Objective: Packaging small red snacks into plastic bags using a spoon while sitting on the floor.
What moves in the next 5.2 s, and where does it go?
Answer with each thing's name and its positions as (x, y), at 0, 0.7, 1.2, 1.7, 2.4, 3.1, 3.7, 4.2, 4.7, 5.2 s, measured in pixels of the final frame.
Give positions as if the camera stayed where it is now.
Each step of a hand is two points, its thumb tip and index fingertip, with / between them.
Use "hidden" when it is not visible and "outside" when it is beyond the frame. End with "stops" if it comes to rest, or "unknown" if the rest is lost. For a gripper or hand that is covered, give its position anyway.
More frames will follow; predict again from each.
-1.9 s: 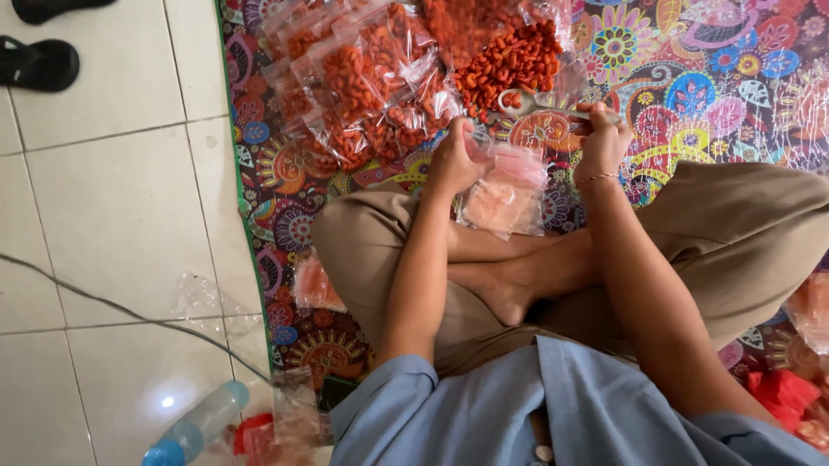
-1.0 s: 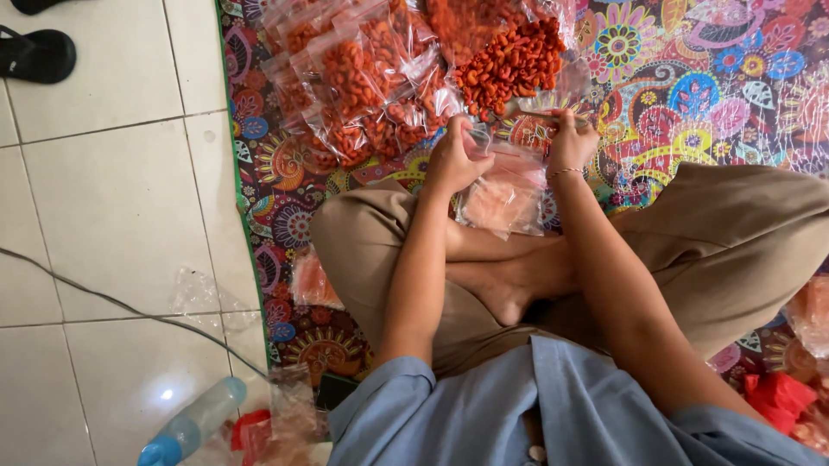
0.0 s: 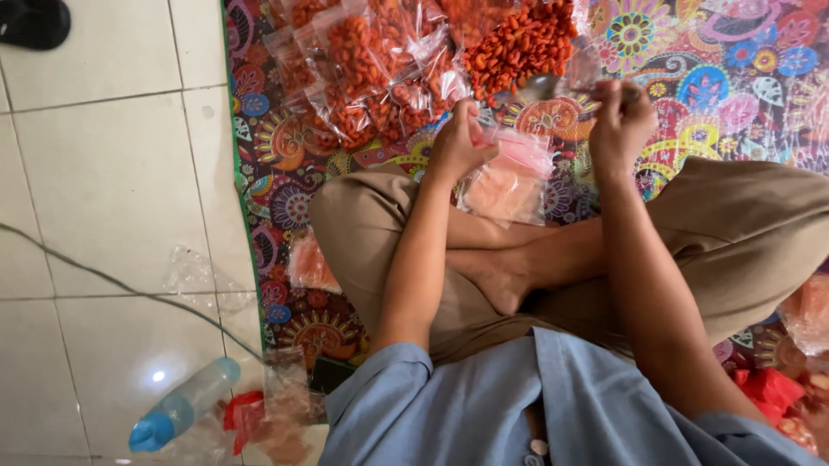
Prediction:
metal spoon: (570, 91) (540, 101) (542, 88) (535, 100) (567, 75) (557, 91) (566, 98) (556, 92) (548, 93) (537, 100)
small clear zip bag: (483, 133) (482, 135) (479, 132) (486, 127) (482, 123) (487, 126) (486, 127) (486, 127) (483, 124) (450, 114)
left hand: (496, 146)/(479, 114) (495, 149)/(474, 117) (496, 147)/(478, 114) (505, 142)/(481, 107) (502, 141)/(479, 108) (505, 145)/(481, 109) (503, 142)/(478, 108) (502, 143)/(479, 110) (504, 142)/(480, 108) (475, 126)/(446, 101)
right hand: (615, 81)/(600, 87) (576, 96)/(564, 100) (580, 82)/(571, 94) (558, 90)/(553, 97) (599, 63)/(586, 72) (601, 75)/(586, 86) (603, 92)/(592, 98) (597, 90)/(584, 94) (583, 86)/(574, 93) (562, 95)/(554, 100)

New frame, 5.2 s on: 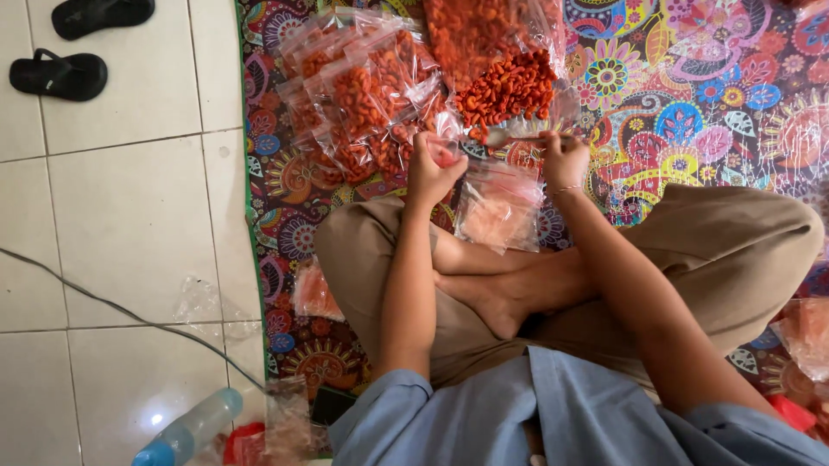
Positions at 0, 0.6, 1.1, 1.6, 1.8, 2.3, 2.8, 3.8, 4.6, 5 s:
metal spoon: (526, 138) (527, 132) (551, 134) (537, 140) stops
small clear zip bag: (446, 153) (462, 158) (470, 154) (521, 154) (514, 155) (505, 157) (503, 164) (510, 173) (496, 146) (503, 153)
left hand: (469, 163)/(442, 141) (483, 167)/(456, 146) (496, 163)/(470, 135) (544, 185)/(492, 120) (518, 179)/(506, 149) (507, 139)/(503, 131) (501, 144)/(503, 143) (505, 153)/(506, 151) (488, 138)/(482, 140) (502, 167)/(478, 137)
right hand: (549, 134)/(541, 139) (558, 121)/(549, 127) (565, 140)/(563, 135) (541, 141)/(535, 137) (534, 139)/(532, 135) (527, 131)/(523, 141) (517, 139)/(518, 139) (518, 157)/(519, 154) (511, 165)/(512, 150) (508, 164)/(516, 149)

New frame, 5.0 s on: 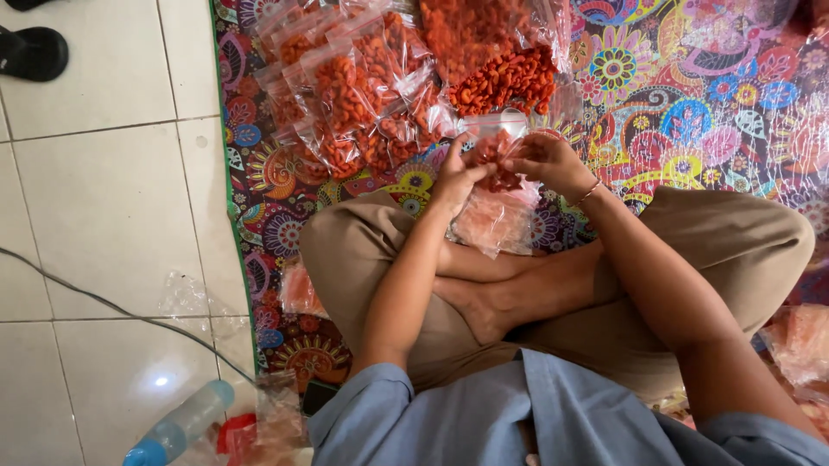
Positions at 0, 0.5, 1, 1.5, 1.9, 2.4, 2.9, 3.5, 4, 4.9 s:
small clear zip bag: (496, 155) (504, 162) (501, 160) (466, 142) (323, 158) stops
small clear zip bag: hidden hidden hidden hidden hidden (496, 179) (494, 186) (495, 187) (495, 189) (480, 193)
left hand: (496, 168)/(471, 133) (506, 160)/(500, 153) (496, 155)/(493, 157) (475, 158)/(463, 149) (319, 165)/(308, 148) (357, 141)/(328, 121) (483, 191)/(486, 180) (500, 173)/(487, 170) (490, 174)/(488, 173) (476, 219)/(498, 159)
right hand: (502, 166)/(511, 148) (504, 167)/(506, 149) (516, 174)/(513, 146) (513, 149)/(510, 146) (508, 155)/(505, 148) (500, 193)/(513, 178) (507, 168)/(509, 168) (507, 168)/(506, 164) (507, 173)/(507, 170) (508, 202)/(507, 202)

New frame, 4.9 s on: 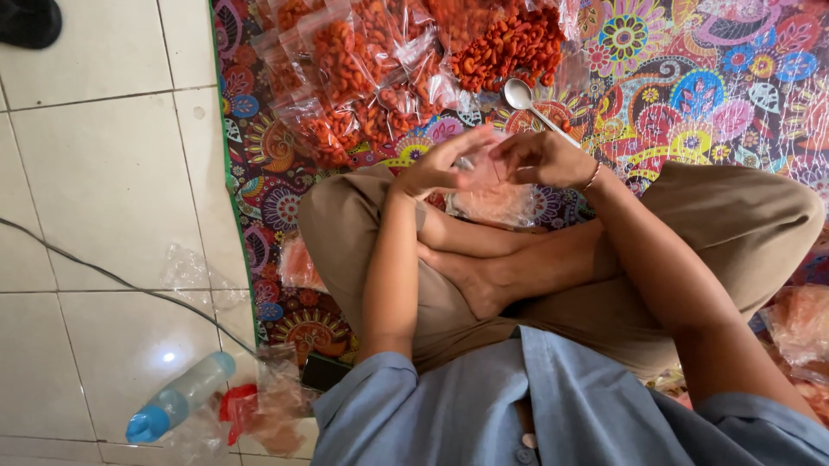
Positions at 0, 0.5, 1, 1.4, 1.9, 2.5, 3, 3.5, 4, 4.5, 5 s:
metal spoon: (543, 118) (543, 118) (543, 118) (540, 103) (599, 97) (562, 104) (529, 123) (473, 155) (567, 98) (535, 106) (543, 108)
small clear zip bag: (479, 166) (483, 156) (458, 146) (459, 136) (469, 141) stops
left hand: (474, 190)/(499, 130) (503, 183)/(496, 135) (470, 155)/(463, 125) (477, 154)/(451, 111) (485, 153)/(466, 111) (486, 156)/(463, 123) (486, 152)/(459, 116) (495, 159)/(461, 119) (480, 153)/(458, 119) (480, 152)/(457, 122) (485, 153)/(464, 116)
right hand: (507, 175)/(507, 175) (517, 134)/(513, 125) (557, 92)/(558, 81) (544, 127)/(557, 125) (617, 100)/(617, 93) (592, 112)/(591, 110) (558, 117)/(555, 119) (479, 164)/(471, 159) (594, 105)/(593, 97) (562, 113)/(560, 109) (579, 113)/(574, 110)

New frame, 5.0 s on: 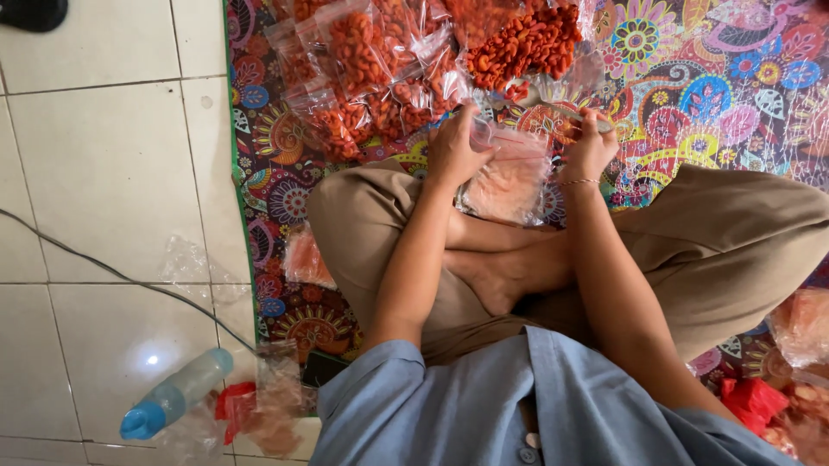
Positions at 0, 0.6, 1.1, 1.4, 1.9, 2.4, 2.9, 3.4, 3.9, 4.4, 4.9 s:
metal spoon: (557, 107) (566, 100) (541, 101) (555, 99) (530, 124) (558, 96) (548, 100) (512, 143) (554, 92) (544, 100) (540, 126)
right hand: (593, 114)/(587, 110) (588, 104)/(588, 99) (567, 102)/(566, 103) (590, 98)/(585, 97) (559, 125)/(554, 120) (586, 97)/(584, 94) (581, 105)/(575, 104) (530, 139)/(524, 136) (574, 96)/(572, 89) (571, 100)/(567, 99) (566, 116)/(563, 116)

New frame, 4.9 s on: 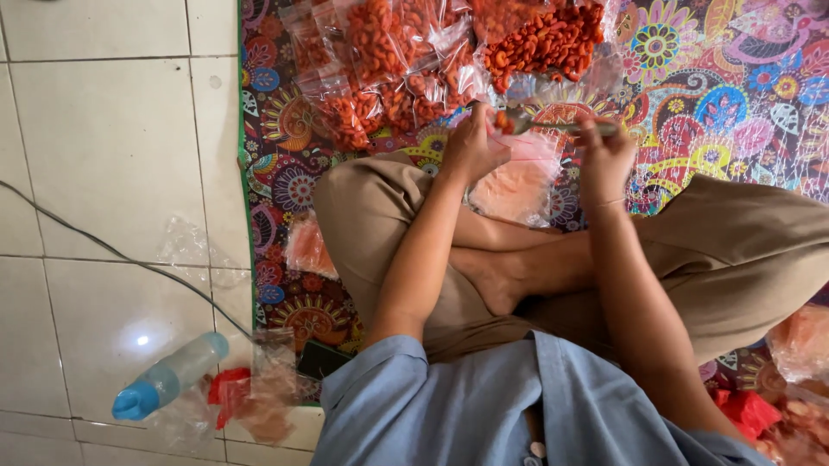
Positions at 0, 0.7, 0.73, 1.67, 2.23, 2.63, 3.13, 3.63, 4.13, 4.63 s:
metal spoon: (557, 127) (557, 98) (554, 98) (560, 109) (572, 71) hidden hidden hidden (632, 90) (597, 113)
small clear zip bag: (499, 137) (499, 141) (498, 141) (493, 135) (496, 145) (506, 153) (510, 143) stops
left hand: (511, 153)/(493, 116) (510, 155)/(492, 122) (509, 155)/(492, 123) (506, 153)/(486, 118) (513, 155)/(496, 113) (516, 164)/(504, 131) (530, 159)/(510, 118) (528, 154)/(506, 116) (520, 158)/(506, 119) (524, 160)/(510, 118)
right hand: (584, 119)/(580, 118) (584, 100)/(583, 99) (581, 102)/(581, 100) (592, 106)/(587, 104) (582, 88)/(583, 68) outside outside (560, 48)/(536, 2) (660, 97)/(655, 93) (641, 122)/(629, 123)

